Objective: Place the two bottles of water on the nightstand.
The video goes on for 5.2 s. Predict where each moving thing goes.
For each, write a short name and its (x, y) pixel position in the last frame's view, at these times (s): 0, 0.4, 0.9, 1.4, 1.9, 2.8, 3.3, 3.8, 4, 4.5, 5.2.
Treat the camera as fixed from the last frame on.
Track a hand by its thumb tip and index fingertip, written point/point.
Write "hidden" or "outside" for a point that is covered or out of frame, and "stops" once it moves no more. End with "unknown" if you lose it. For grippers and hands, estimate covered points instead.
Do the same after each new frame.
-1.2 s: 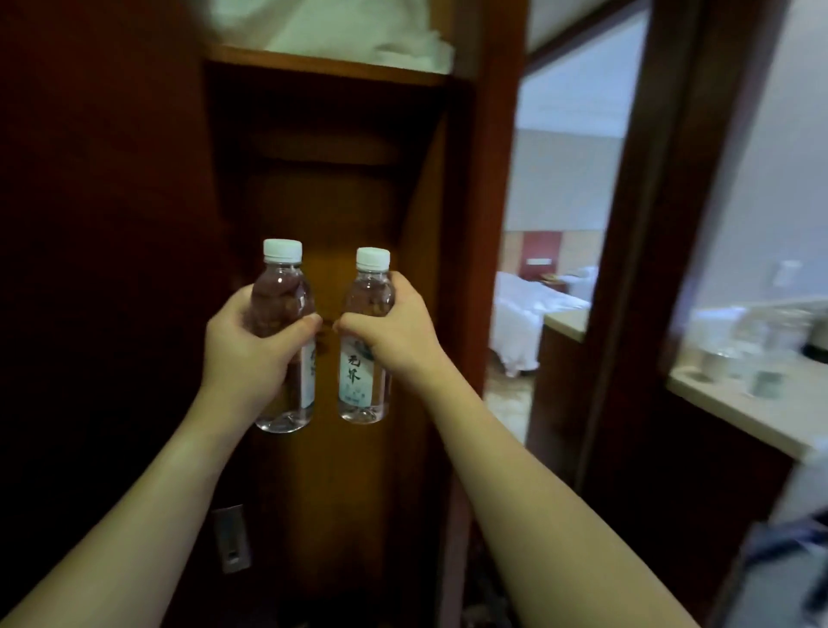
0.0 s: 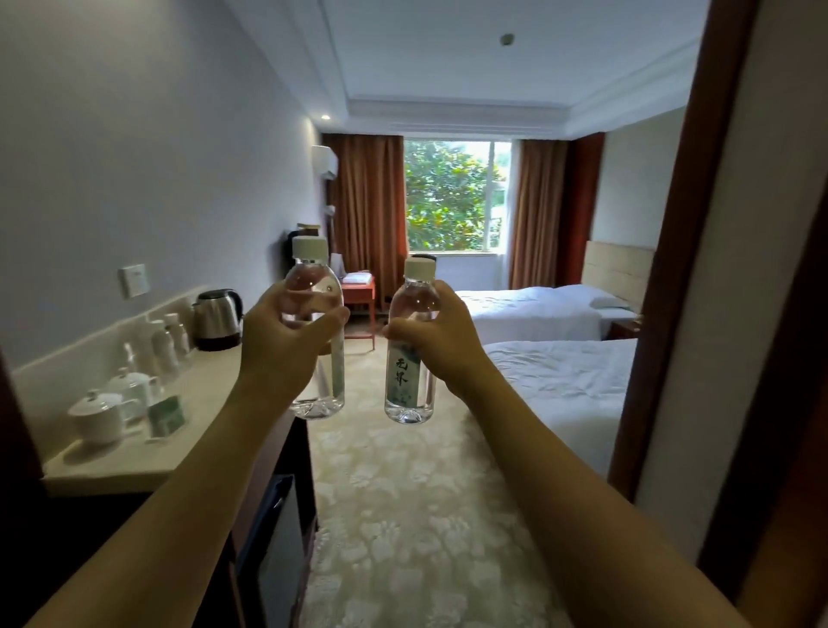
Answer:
clear water bottle with white cap: (312, 330) (379, 308) (439, 265) (429, 250) (430, 247) (411, 235) (409, 235) (413, 233) (411, 233) (410, 228) (456, 231)
clear water bottle with white cap: (413, 342) (447, 316) (478, 274) (456, 260) (449, 251) (424, 241) (421, 238) (425, 235) (423, 234) (422, 231) (465, 233)
left hand: (342, 306)/(328, 278) (405, 293)/(394, 274) (450, 257)/(448, 244) (438, 244)/(435, 234) (437, 242)/(435, 236) (415, 231)/(413, 227) (413, 232)/(412, 229) (417, 230)/(415, 226) (415, 230)/(413, 227) (414, 227)/(412, 223) (459, 230)/(459, 227)
right hand: (391, 327)/(403, 303) (431, 300)/(441, 286) (467, 266)/(474, 253) (447, 253)/(452, 242) (442, 246)/(447, 239) (419, 237)/(422, 233) (417, 236)/(419, 233) (421, 232)/(423, 229) (419, 232)/(421, 229) (418, 229)/(421, 227) (464, 232)/(467, 229)

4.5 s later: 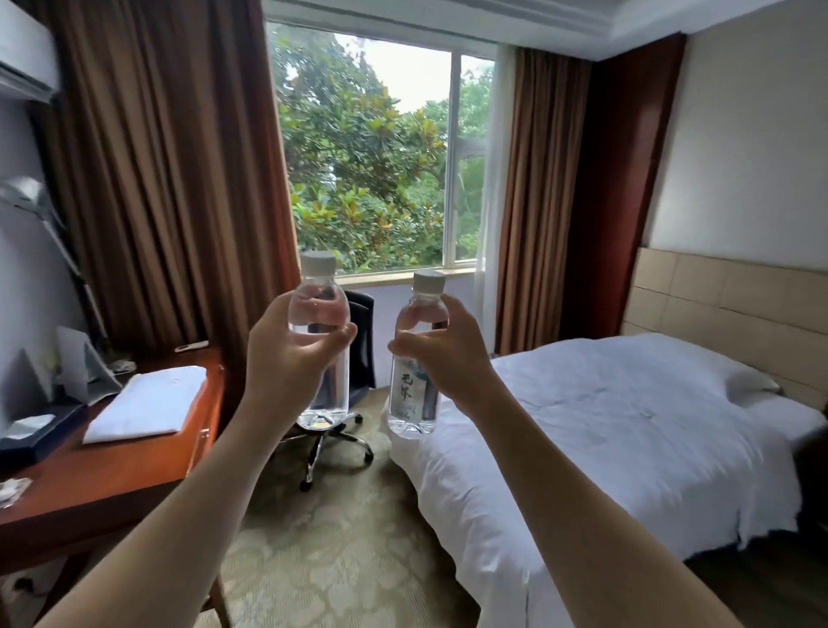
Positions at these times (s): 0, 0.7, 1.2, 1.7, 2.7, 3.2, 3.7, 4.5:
clear water bottle with white cap: (320, 343) (654, 334) (722, 325) (810, 339) outside outside outside outside
clear water bottle with white cap: (419, 356) (785, 371) outside outside outside outside outside outside
left hand: (356, 328)/(333, 302) (686, 329)/(683, 304) (748, 321)/(750, 301) outside outside outside outside outside
right hand: (393, 345)/(406, 320) (761, 360)/(791, 337) outside outside outside outside outside outside

